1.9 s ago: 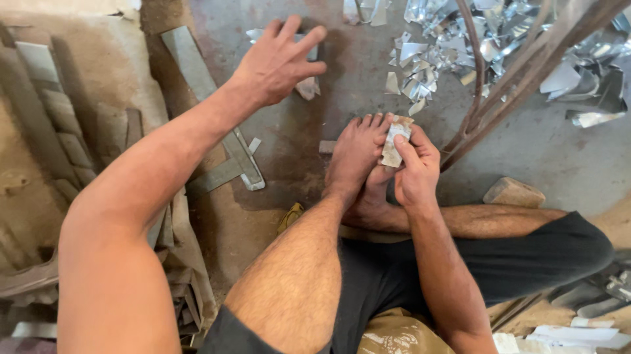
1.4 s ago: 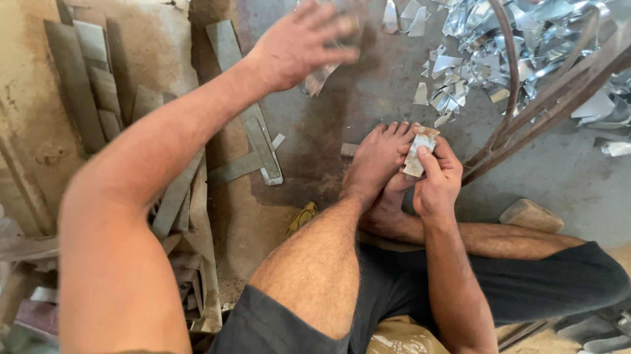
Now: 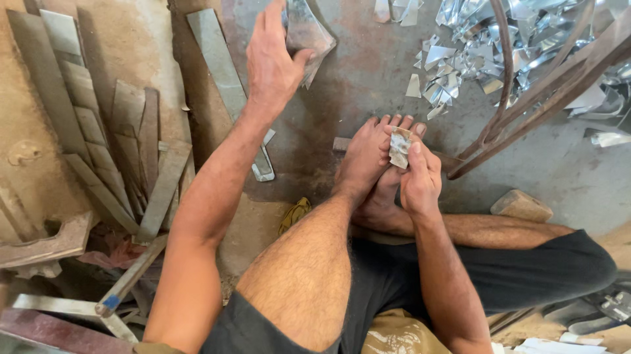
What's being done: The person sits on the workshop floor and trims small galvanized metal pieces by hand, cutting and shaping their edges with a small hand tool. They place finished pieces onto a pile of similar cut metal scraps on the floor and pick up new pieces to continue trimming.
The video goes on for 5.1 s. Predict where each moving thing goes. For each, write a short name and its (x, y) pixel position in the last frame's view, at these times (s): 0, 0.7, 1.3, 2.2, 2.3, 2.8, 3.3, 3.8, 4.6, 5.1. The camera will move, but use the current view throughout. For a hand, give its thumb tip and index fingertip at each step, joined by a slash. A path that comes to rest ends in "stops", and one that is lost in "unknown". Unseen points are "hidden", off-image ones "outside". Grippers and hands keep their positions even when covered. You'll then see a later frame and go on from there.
small folded sandpaper piece: (399, 148) (391, 137) (386, 132) (396, 125) (393, 124) (380, 121) (388, 176) (369, 152) (394, 176) (392, 172)
triangular galvanized metal piece: (304, 31) (358, 109) (357, 114) (366, 120) (363, 110) (361, 108) (355, 176) (345, 187) (380, 62) (380, 62)
left hand: (315, 48)/outside (348, 95)/(357, 40) (335, 78)/(347, 41) (327, 77)/(342, 40) (324, 73)/(337, 38) (319, 64)/(331, 30) (359, 164)/(372, 142) (343, 164)/(360, 147) (320, 53)/(290, 3) (345, 35)/(338, 8)
right hand: (416, 144)/(392, 130) (385, 143)/(400, 121) (379, 140)/(393, 119) (386, 145)/(388, 134) (376, 149)/(374, 140) (380, 138)/(383, 127) (392, 174)/(407, 166) (366, 179)/(364, 176) (394, 178)/(403, 171) (389, 175)/(398, 166)

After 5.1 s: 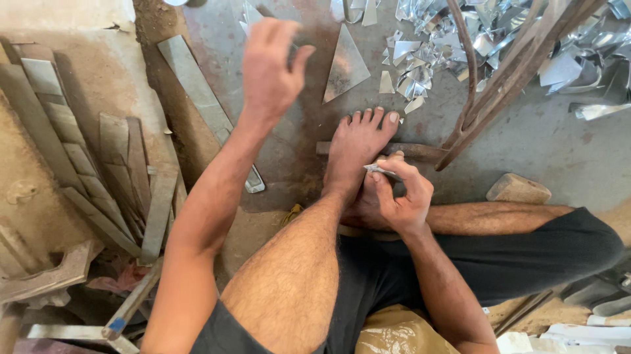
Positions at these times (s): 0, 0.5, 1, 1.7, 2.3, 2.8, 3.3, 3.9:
small folded sandpaper piece: (380, 170) (380, 170) (382, 168) (380, 151) (377, 132) (386, 152) (393, 171) (340, 196)
triangular galvanized metal piece: (263, 46) (255, 43) (246, 39) (297, 97) (341, 129) (341, 117) (328, 159) (327, 185)
left hand: (314, 43)/(302, 18) (304, 35)/outside (272, 50)/outside (284, 79)/(282, 34) (287, 84)/(305, 43) (289, 77)/(307, 42) (345, 161)/(346, 129) (330, 161)/(347, 130)
right hand: (378, 174)/(385, 163) (379, 173)/(385, 163) (380, 171)/(387, 159) (375, 157)/(389, 139) (365, 151)/(368, 148) (365, 146)/(367, 146) (383, 172)/(402, 161) (349, 183)/(344, 181)

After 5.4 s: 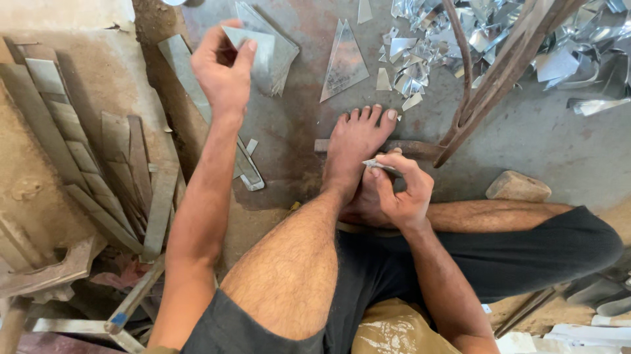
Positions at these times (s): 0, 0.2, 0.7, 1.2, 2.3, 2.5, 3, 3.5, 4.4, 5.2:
small folded sandpaper piece: (379, 165) (376, 153) (379, 138) hidden hidden (328, 161) (351, 161) (335, 206) (386, 165) (380, 150)
triangular galvanized metal piece: (256, 51) (302, 105) (340, 122) (340, 116) (337, 113) (335, 107) (327, 186) (320, 182) (352, 62) (352, 62)
left hand: (261, 29)/(240, 1) (287, 70)/(306, 49) (295, 81)/(323, 48) (293, 75)/(309, 40) (291, 64)/(305, 37) (296, 62)/(312, 42) (335, 162)/(348, 140) (329, 158)/(347, 138) (272, 42)/(227, 1) (270, 29)/outside
right hand: (377, 167)/(384, 157) (371, 159)/(385, 144) (381, 146)/(390, 139) (368, 141)/(372, 138) (362, 140)/(362, 139) (350, 160)/(349, 155) (360, 166)/(367, 160) (347, 185)/(340, 184) (384, 169)/(393, 159) (376, 155)/(385, 140)

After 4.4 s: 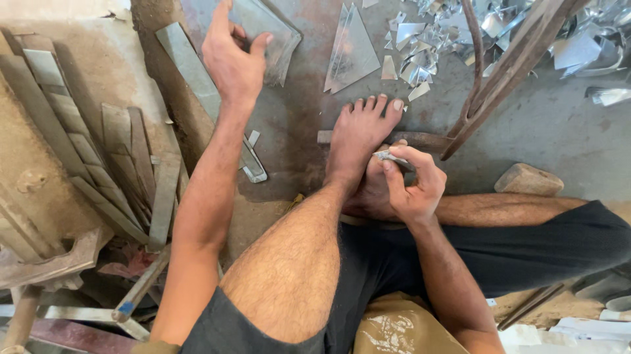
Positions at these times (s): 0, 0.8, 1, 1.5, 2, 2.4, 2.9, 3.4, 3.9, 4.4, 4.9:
small folded sandpaper piece: (390, 157) (385, 142) (386, 142) (385, 141) (381, 137) (356, 137) (372, 106) (340, 151) (352, 140) (340, 195) (374, 165)
triangular galvanized metal piece: (264, 29) (275, 38) (263, 32) (255, 26) (302, 80) (344, 103) (343, 110) (335, 100) (328, 180) (325, 175) (351, 54)
left hand: (273, 29)/outside (271, 15)/outside outside (264, 31)/outside (304, 77)/(297, 9) (308, 72)/(322, 26) (294, 71)/(306, 22) (298, 60)/(312, 29) (329, 157)/(341, 132) (327, 153)/(342, 134) (320, 51)/(304, 25)
right hand: (389, 161)/(398, 151) (380, 147)/(390, 131) (382, 146)/(391, 130) (381, 146)/(388, 131) (375, 141)/(387, 124) (363, 140)/(370, 131) (367, 133)/(368, 128) (356, 158)/(363, 146) (355, 162)/(356, 154) (349, 182)/(341, 181) (381, 171)/(386, 164)

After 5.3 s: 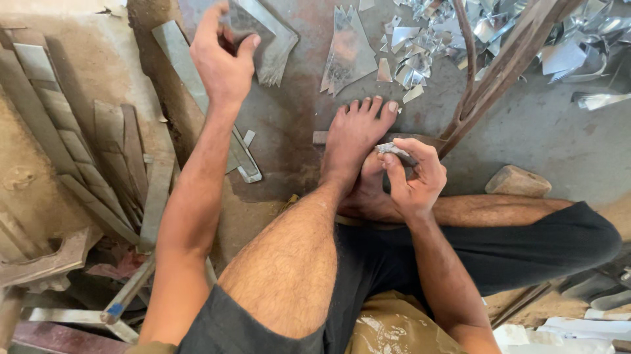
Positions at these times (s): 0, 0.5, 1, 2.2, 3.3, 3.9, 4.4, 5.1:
small folded sandpaper piece: (393, 150) (369, 123) (366, 111) (335, 202) (391, 157) (388, 136) (369, 123) (330, 162)
triangular galvanized metal piece: (248, 29) (337, 107) (336, 113) (323, 172) (360, 68) stops
triangular galvanized metal piece: hidden (267, 37) (267, 37) (267, 37) (262, 33) (326, 105) (339, 120) (333, 106)
left hand: (266, 36)/(237, 1) (312, 72)/(338, 41) (289, 64)/(305, 28) (331, 155)/(349, 130) (282, 47)/(232, 0) (322, 97)/(328, 41) (304, 68)/(325, 38) (320, 62)/(331, 44)
right hand: (388, 155)/(400, 140) (366, 136)/(373, 123) (365, 133)/(370, 128) (345, 184)/(339, 182) (389, 161)/(396, 150) (382, 142)/(399, 125) (364, 146)/(366, 143) (350, 164)/(353, 156)

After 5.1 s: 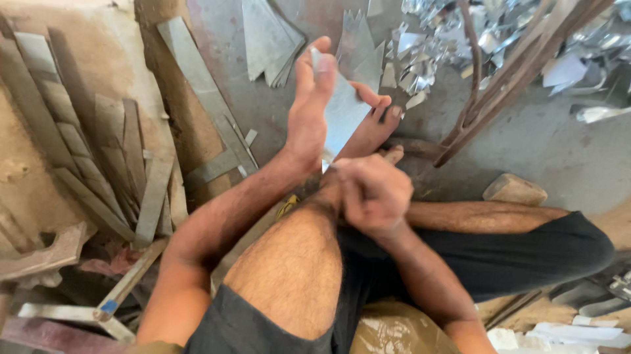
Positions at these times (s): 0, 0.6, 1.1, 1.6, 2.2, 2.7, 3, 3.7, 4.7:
small folded sandpaper piece: (332, 165) (341, 199) (355, 144) (392, 171) (394, 155) (386, 131) (366, 133) (425, 145) (351, 189)
triangular galvanized metal piece: (341, 110) (333, 173) (336, 181) (360, 58) stops
triangular galvanized metal piece: (266, 37) (266, 37) (266, 37) (262, 36) (256, 35) (347, 105) (348, 104) (341, 120) (331, 143)
left hand: (327, 66)/(338, 48) (340, 153)/(356, 129) (336, 155)/(353, 136) (307, 36)/outside (255, 10)/outside (326, 71)/(338, 30) (306, 73)/(321, 25) (347, 90)/(354, 68) (332, 108)/(343, 93)
right hand: (351, 167)/(356, 160) (351, 181)/(349, 177) (355, 167)/(353, 161) (393, 174)/(402, 167) (391, 160)/(400, 147) (378, 138)/(395, 124) (365, 143)/(368, 141) (414, 152)/(440, 139) (364, 195)/(368, 191)

